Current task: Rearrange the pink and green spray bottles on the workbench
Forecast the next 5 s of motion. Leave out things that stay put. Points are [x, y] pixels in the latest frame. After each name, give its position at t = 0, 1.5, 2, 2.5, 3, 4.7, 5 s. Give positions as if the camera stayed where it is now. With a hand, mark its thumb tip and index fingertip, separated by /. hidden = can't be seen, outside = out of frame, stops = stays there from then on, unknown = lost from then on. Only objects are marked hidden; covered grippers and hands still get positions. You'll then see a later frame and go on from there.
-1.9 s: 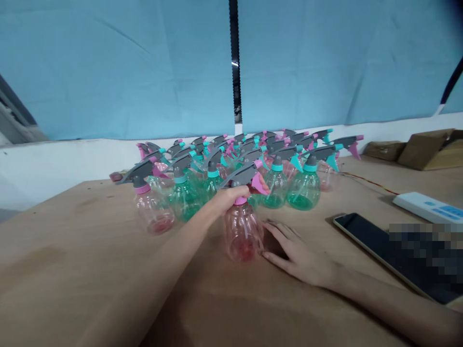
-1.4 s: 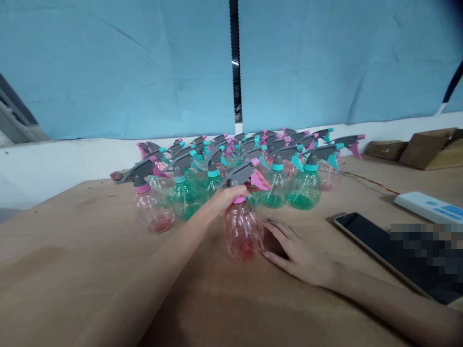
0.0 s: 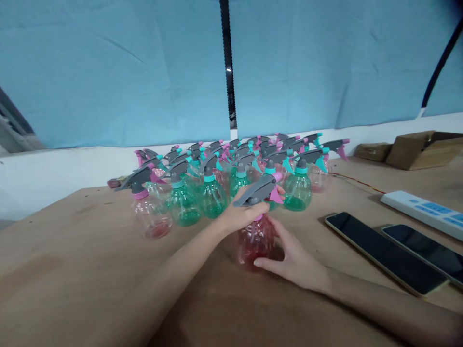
pink spray bottle: [256, 227] hidden [325, 180] stops
left hand: [271, 207]/[285, 193] [241, 243]/[243, 231] [244, 249]/[244, 229] [246, 253]/[245, 227] unknown

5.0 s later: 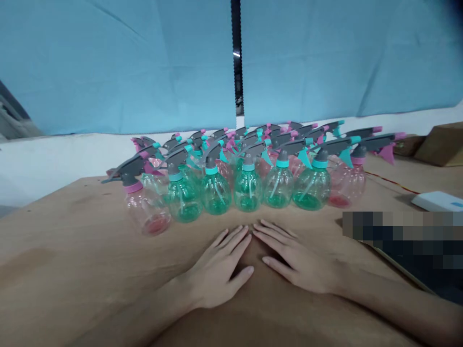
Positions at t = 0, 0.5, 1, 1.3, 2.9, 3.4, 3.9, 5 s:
green spray bottle: hidden hidden hidden hidden hidden [191, 242] [250, 219] [250, 224]

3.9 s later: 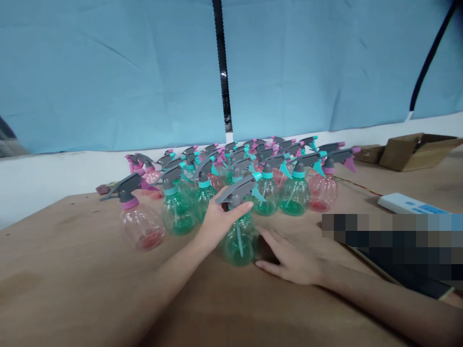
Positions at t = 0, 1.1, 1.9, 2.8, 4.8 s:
green spray bottle: [240, 227] [241, 232] [242, 236] [242, 238] [133, 230]
pink spray bottle: [139, 217] [139, 217] [139, 217] [139, 217] [150, 207]
left hand: [251, 204]/[244, 195] [245, 206]/[254, 192] [249, 211]/[258, 198] [252, 213]/[264, 197] [136, 213]/[134, 203]
right hand: [260, 263]/[251, 229] [263, 259]/[248, 242] stops

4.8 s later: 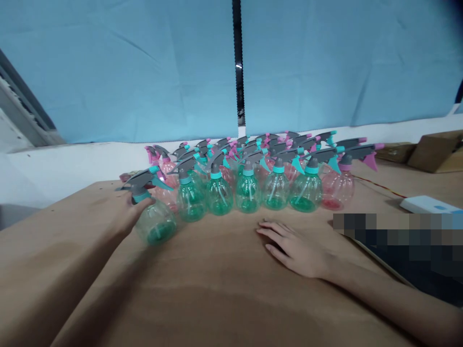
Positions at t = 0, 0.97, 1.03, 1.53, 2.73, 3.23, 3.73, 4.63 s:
green spray bottle: [152, 211] [157, 203] [157, 203] [159, 199] stops
left hand: [154, 197]/[152, 189] [161, 193]/[163, 187] [161, 192]/[163, 188] [149, 190]/[161, 187] [172, 135]/[172, 117] [253, 257]/[256, 230] unknown

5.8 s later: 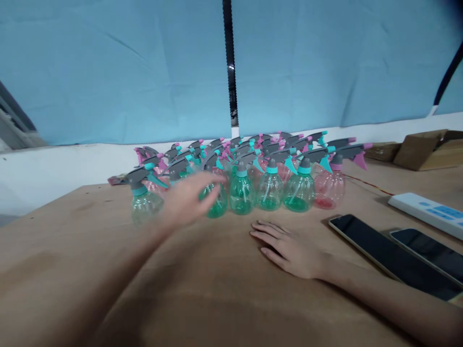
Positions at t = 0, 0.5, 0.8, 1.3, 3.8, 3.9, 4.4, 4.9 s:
green spray bottle: hidden [182, 167] [180, 153] [213, 158] [241, 221] stops
left hand: [218, 188]/[224, 182] [184, 157]/[185, 155] [176, 122]/[170, 121] [211, 118]/[205, 116] [248, 197]/[263, 190] [248, 197]/[261, 186] [247, 195]/[260, 185] [251, 196]/[264, 187]

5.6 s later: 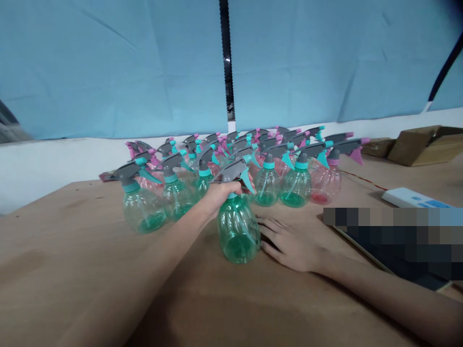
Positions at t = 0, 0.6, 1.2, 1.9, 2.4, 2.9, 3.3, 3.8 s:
green spray bottle: [237, 217] [208, 232] [176, 210] [179, 195] [178, 194] stops
left hand: [241, 191]/[253, 184] [218, 215]/[230, 202] [181, 210]/[173, 189] [181, 197]/[168, 182] [179, 194]/[167, 183] [203, 222]/[203, 207] [243, 243]/[249, 226] unknown

